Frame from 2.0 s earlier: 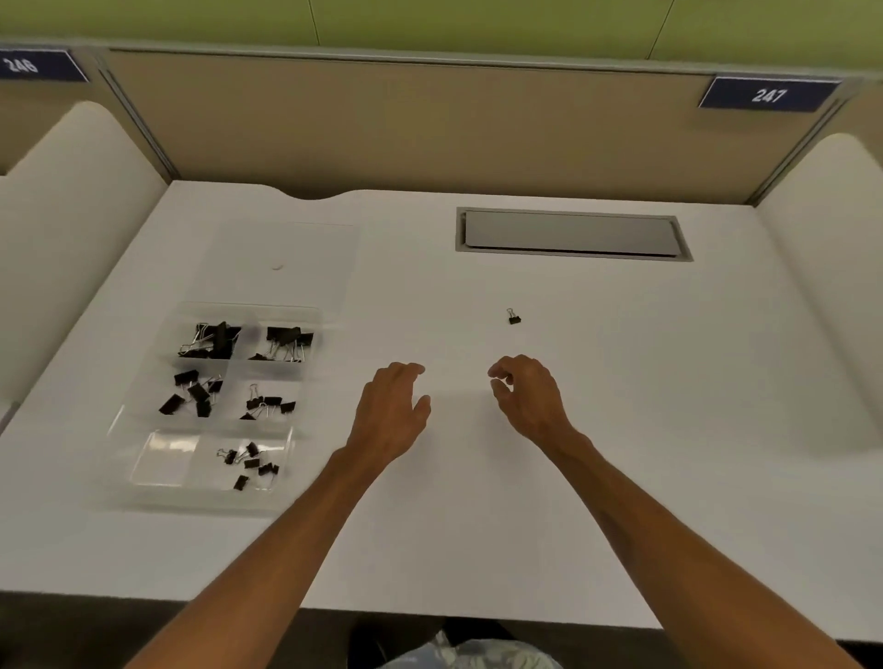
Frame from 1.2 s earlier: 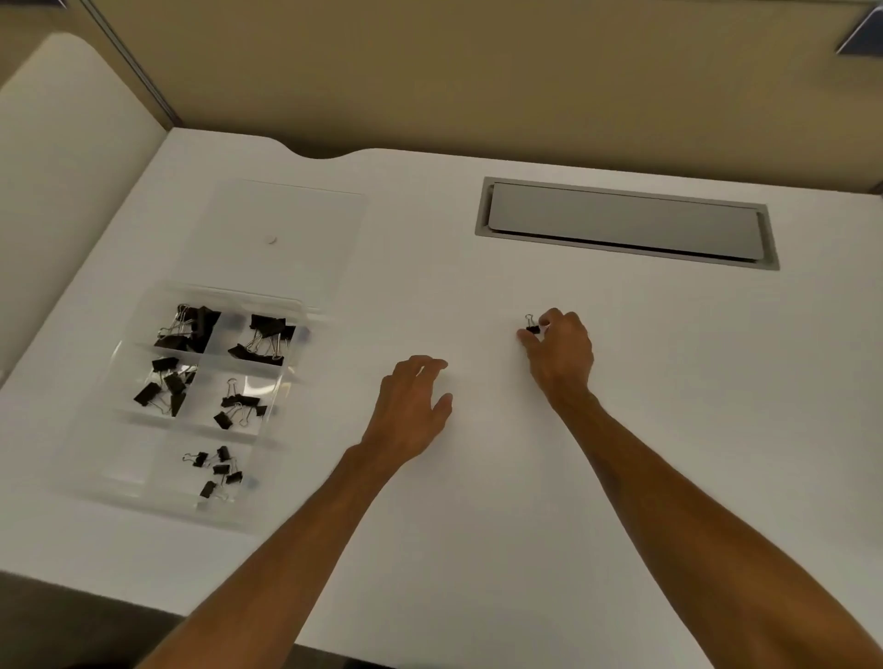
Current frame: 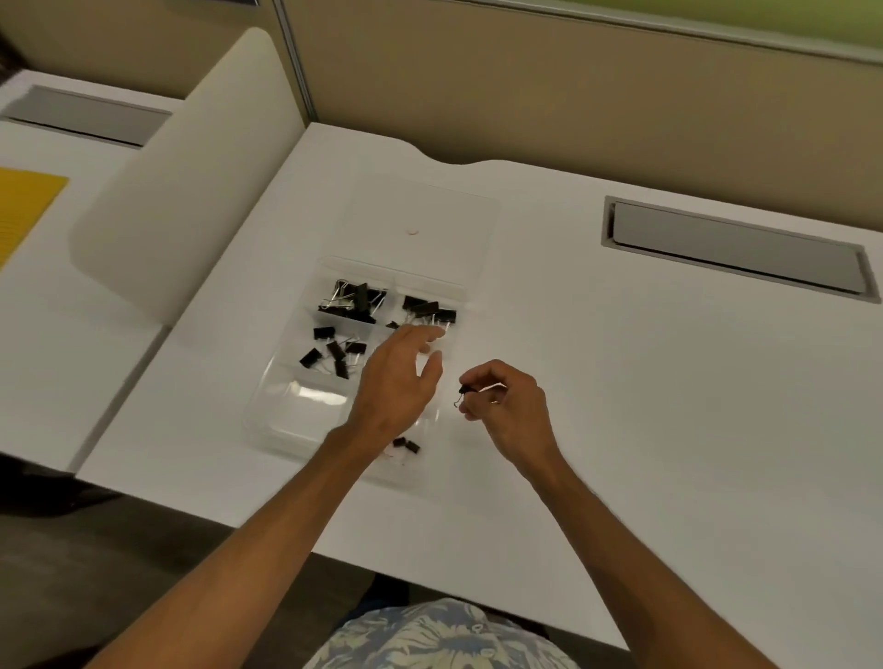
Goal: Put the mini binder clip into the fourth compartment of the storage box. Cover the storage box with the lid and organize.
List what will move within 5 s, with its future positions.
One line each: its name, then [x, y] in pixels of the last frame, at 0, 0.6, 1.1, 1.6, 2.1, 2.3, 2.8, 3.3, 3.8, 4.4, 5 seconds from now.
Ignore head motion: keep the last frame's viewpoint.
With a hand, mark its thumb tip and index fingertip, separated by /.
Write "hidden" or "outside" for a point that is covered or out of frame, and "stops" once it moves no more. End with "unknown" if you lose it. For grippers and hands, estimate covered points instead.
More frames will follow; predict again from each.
mini black binder clip: [464, 393] [379, 425] stops
clear plastic lid with orange sticker: [413, 230] [413, 230] [413, 230] [413, 230] [413, 230] [413, 230] [414, 223] [426, 153] [394, 175] [368, 263] [366, 356]
left hand: [436, 350]/[442, 329] [331, 358]/[337, 341] [324, 348]/[332, 331] [332, 289]/[338, 272] [318, 240]/[321, 232] [327, 240]/[322, 232] [323, 241]/[325, 231] [331, 195]/[329, 185] [288, 78]/[327, 137] [239, 302]/[260, 272] [255, 385]/[260, 350]
right hand: [473, 398]/[465, 384] [392, 426]/[376, 420] [388, 383]/[384, 380] [446, 309]/[440, 305] [478, 267]/[487, 265] [481, 266]/[492, 267] [469, 255]/[483, 251] [490, 185]/[503, 169] [468, 208]/[455, 192] [448, 324]/[473, 302] [418, 438]/[434, 419]

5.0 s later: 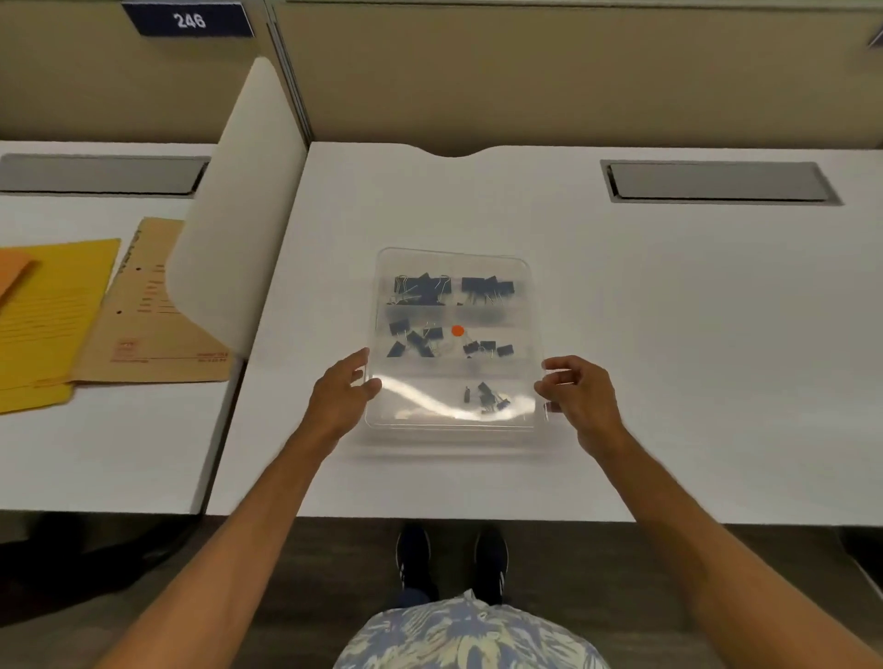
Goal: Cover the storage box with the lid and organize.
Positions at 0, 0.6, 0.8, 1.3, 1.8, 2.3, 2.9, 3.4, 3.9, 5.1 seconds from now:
left hand: [377, 377]/[367, 347] [377, 381]/[366, 354] [379, 377]/[367, 351] [386, 386]/[378, 338] [429, 375]/[402, 332] [429, 375]/[401, 333] [423, 334]/[392, 293] [424, 321]/[395, 290] [426, 303]/[400, 265] [435, 287]/[413, 251]
right hand: [537, 389]/[544, 370] [534, 383]/[542, 364] [534, 381]/[541, 366] [535, 381]/[546, 348] [487, 378]/[513, 335] [485, 376]/[510, 335] [490, 327]/[521, 291] [487, 312]/[515, 289] [482, 300]/[512, 264] [463, 287]/[481, 249]

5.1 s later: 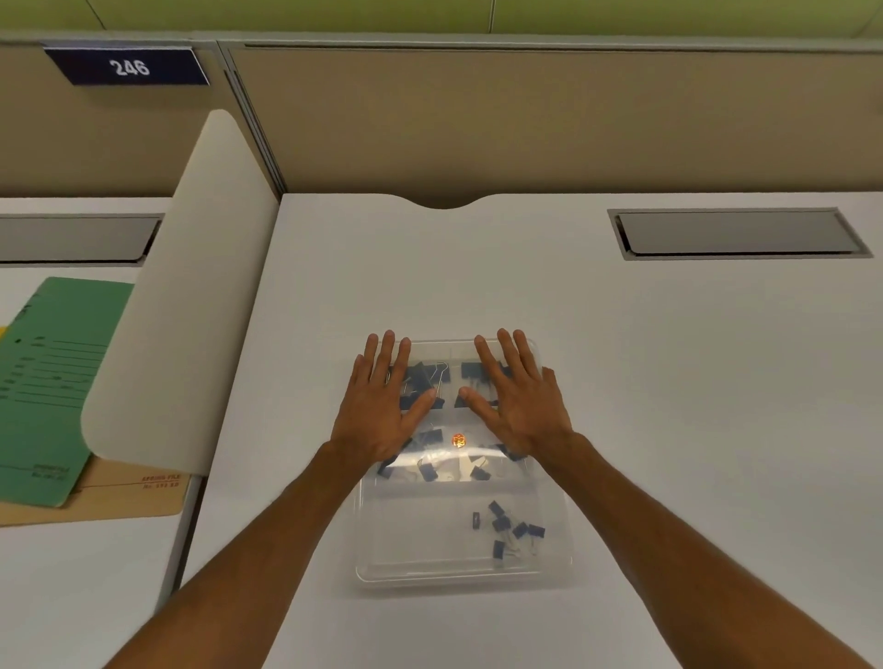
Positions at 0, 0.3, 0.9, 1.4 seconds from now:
right hand: [466, 390]/[485, 338] [464, 389]/[483, 338] [449, 388]/[461, 337] [488, 386]/[526, 338]

